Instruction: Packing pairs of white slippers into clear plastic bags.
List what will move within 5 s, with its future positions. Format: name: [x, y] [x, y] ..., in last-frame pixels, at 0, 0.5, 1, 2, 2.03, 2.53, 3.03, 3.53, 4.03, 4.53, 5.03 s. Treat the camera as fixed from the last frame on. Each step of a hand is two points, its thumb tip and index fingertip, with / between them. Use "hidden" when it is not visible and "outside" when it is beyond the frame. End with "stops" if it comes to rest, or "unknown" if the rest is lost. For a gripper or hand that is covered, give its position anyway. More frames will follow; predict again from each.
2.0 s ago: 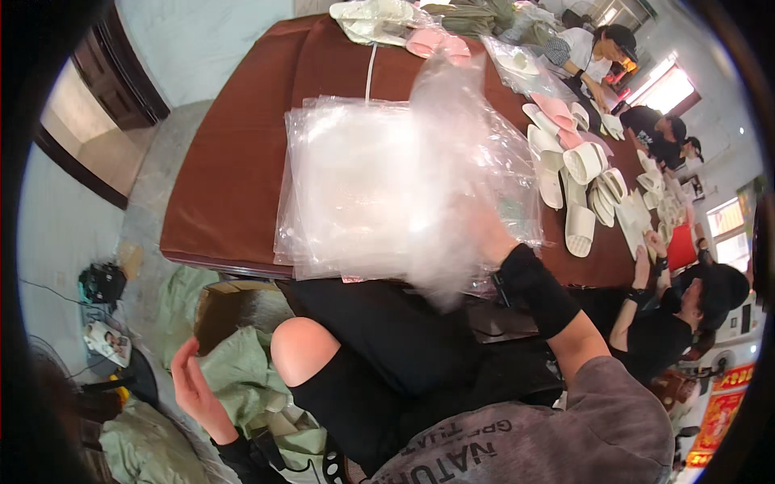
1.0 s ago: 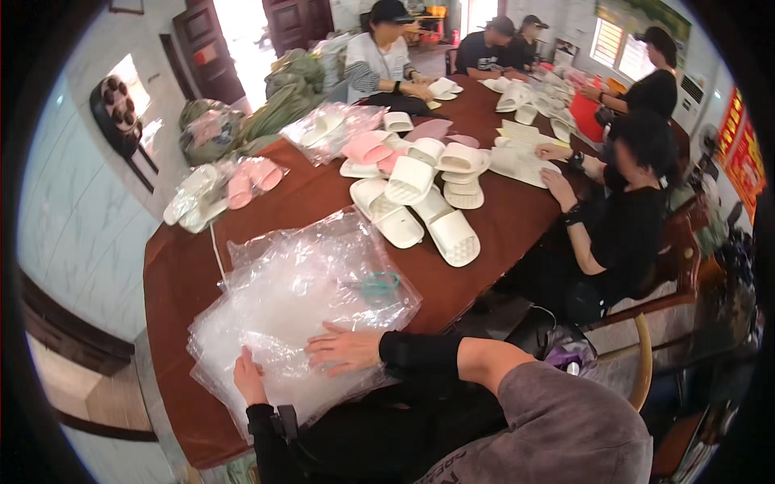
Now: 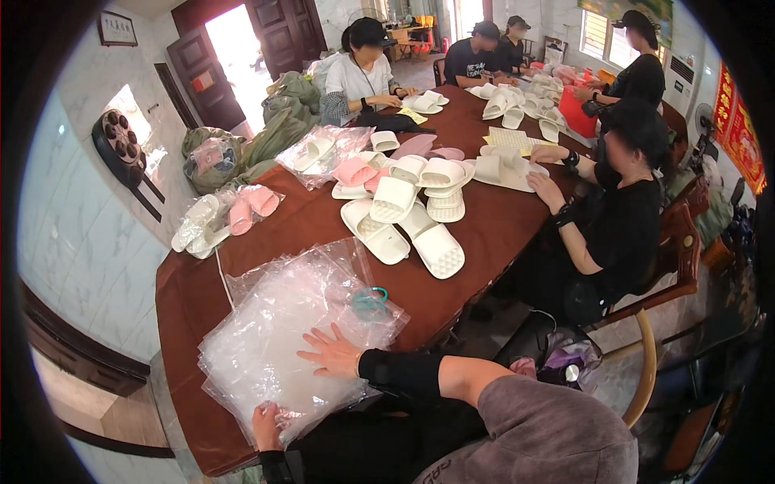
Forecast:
stack of clear plastic bags: [291, 339] [291, 339] [291, 339] [291, 339] [291, 339] [290, 348] [285, 354] [264, 366] [235, 398] stops
left hand: [271, 406]/[275, 406] [287, 400]/[270, 395] [277, 378]/[258, 379] [274, 380]/[251, 385] [271, 380]/[250, 385] [254, 396]/[235, 406] [252, 394]/[242, 396] [256, 390]/[255, 392] [269, 382]/[270, 377] stops
right hand: [319, 374]/[300, 352] [325, 363]/[309, 344] [329, 357]/[315, 338] [331, 359]/[316, 339] [331, 359]/[316, 339] [337, 290]/[332, 268] [278, 324]/[261, 309] [287, 276]/[284, 269] [274, 311]/[269, 307] [273, 318]/[269, 316] [288, 330]/[282, 327]

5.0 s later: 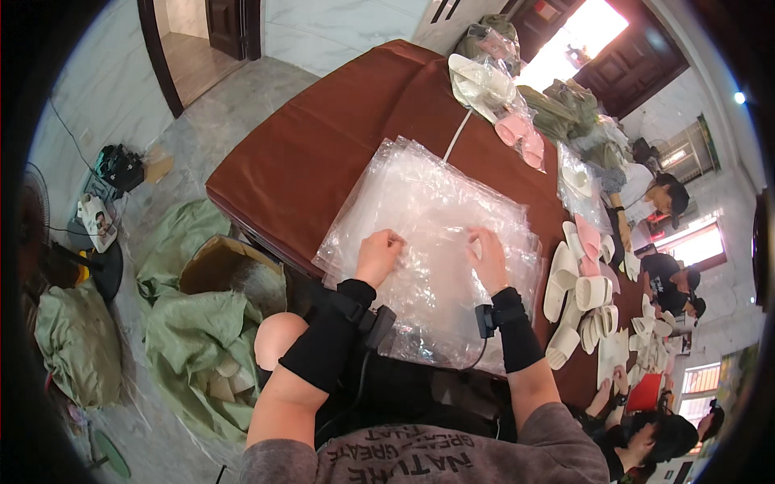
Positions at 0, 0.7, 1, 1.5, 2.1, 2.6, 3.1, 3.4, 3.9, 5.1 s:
stack of clear plastic bags: [424, 248] [424, 248] [424, 248] [424, 248] [424, 248] [424, 248] [424, 248] [433, 242] [458, 245] [547, 190]
left hand: [397, 242]/[402, 244] [397, 240]/[401, 246] [403, 243]/[405, 243] [434, 262]/[448, 248] [400, 219]/[402, 207] [416, 235]/[411, 219] [378, 234]/[365, 213] [367, 198]/[347, 206] [383, 229]/[369, 221] [415, 120]/[426, 107]
right hand: [470, 248]/[473, 242] [494, 223]/[497, 218] [486, 217]/[488, 203] [497, 230]/[495, 192] [509, 243]/[507, 228] [526, 241]/[526, 229] [467, 204]/[470, 184] [448, 190]/[453, 173] [425, 203]/[432, 173] [539, 166]/[539, 150]

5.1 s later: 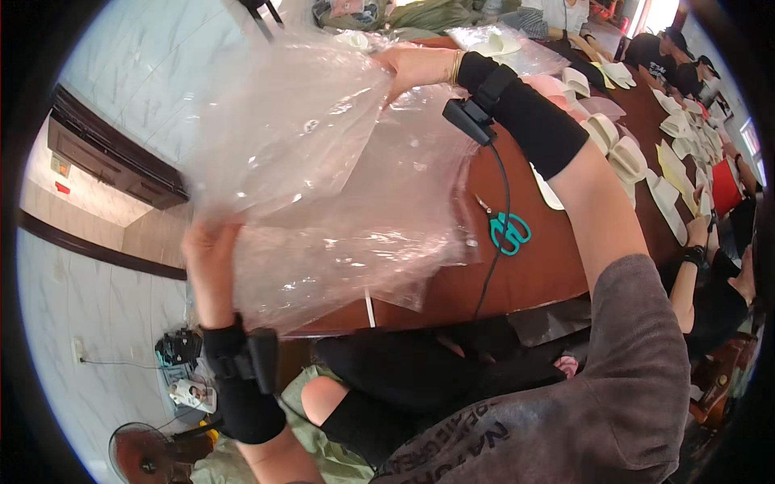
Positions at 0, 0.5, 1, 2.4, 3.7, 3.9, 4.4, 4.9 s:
stack of clear plastic bags: [327, 181] [334, 175] [421, 50] [522, 58] [508, 55] stops
clear plastic bag: hidden hidden hidden hidden [363, 424] [376, 421] [340, 443] [298, 436]
left hand: [234, 220]/[231, 203] [184, 223]/[185, 203] [403, 178]/[391, 139] [518, 312]/[534, 259] [368, 426]/[369, 426] [374, 423]/[372, 430] [329, 449]/[330, 447] [293, 483]/[286, 472]
right hand: [380, 108]/[374, 90] [432, 172]/[400, 145] [482, 25]/[478, 16] [528, 78]/[527, 66] [421, 295]/[397, 283] [412, 311]/[392, 291] [409, 316]/[390, 296] [417, 309]/[389, 296]

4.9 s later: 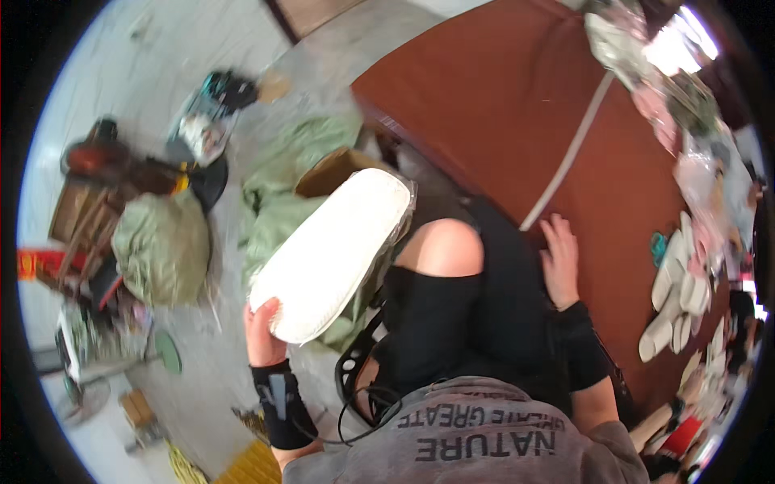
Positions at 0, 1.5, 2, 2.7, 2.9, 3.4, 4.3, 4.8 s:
clear plastic bag: [333, 254] [589, 216] [582, 221] [580, 222] [578, 226] [583, 223] [591, 225] [596, 225]
white slipper: [329, 254] [605, 192] [605, 193] [601, 191] [600, 194] [597, 192] [673, 277] [717, 280]
white slipper: hidden [588, 235] [580, 234] [580, 234] [580, 234] [580, 234] [615, 254] [655, 261]
left hand: [270, 302]/[271, 281] [532, 224]/[531, 189] [519, 200]/[520, 183] [538, 177]/[554, 156] stops
right hand: [546, 252]/[547, 222] [630, 269]/[638, 255] [649, 271]/[650, 265] [627, 232]/[621, 242] [623, 234]/[618, 243] [620, 240]/[612, 241] [675, 334]/[670, 327] [709, 342]/[707, 332]

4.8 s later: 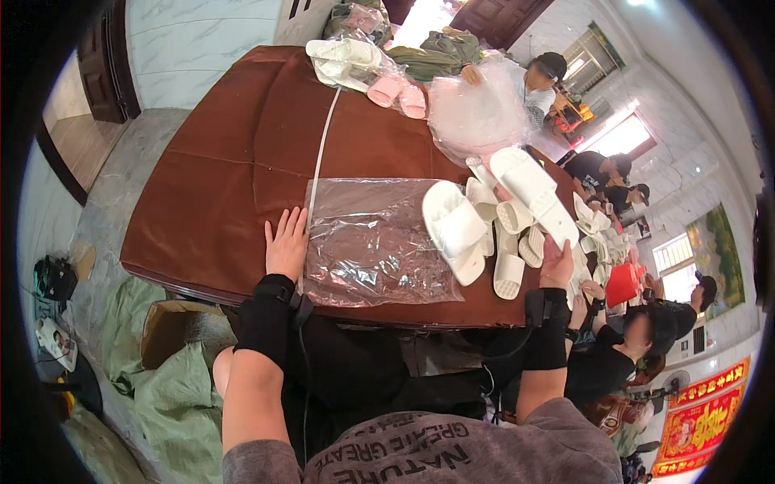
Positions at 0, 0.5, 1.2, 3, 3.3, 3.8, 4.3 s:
clear plastic bag: hidden hidden hidden hidden hidden [238, 448] [254, 442]
right hand: [569, 240]/[561, 233] [544, 220]/[545, 211] [401, 251]/[408, 225] [413, 238]/[412, 219] [419, 236]/[417, 216] [420, 235]/[418, 214] [432, 236]/[427, 216]

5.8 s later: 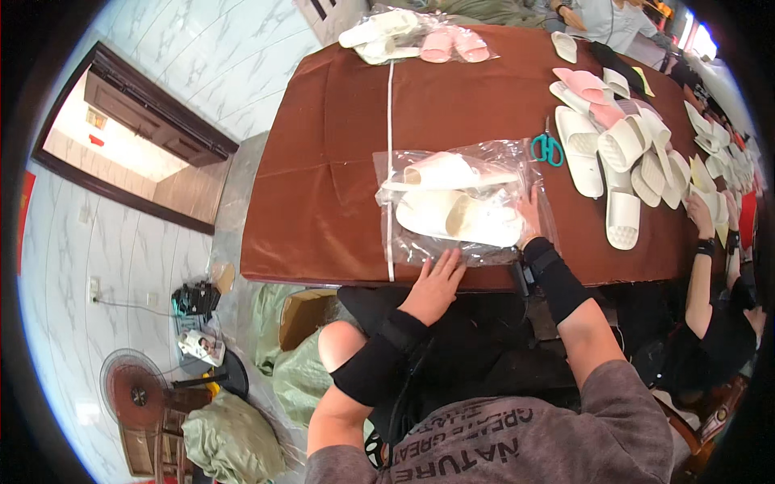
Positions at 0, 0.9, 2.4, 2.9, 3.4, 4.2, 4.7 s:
clear plastic bag: [458, 203] [464, 214] [440, 199] [445, 199] [436, 208] [415, 223] [448, 204]
white slipper: [451, 173] [467, 193] [412, 186] [419, 194] [415, 192] [409, 199] [446, 177]
white slipper: [460, 218] [468, 226] [459, 175] [470, 181] [461, 204] [424, 241] [457, 219]
left hand: [451, 291]/[461, 263] [391, 198]/[371, 185] [391, 244]/[405, 222] [377, 238]/[379, 206] [377, 233]/[366, 213] [378, 231]/[363, 206] [376, 233]/[371, 221]
right hand: [512, 204]/[509, 183] [499, 219]/[498, 198] [544, 225]/[539, 213] [503, 162]/[503, 162] [485, 182]/[471, 179] [421, 206]/[419, 211] [455, 197]/[451, 197]

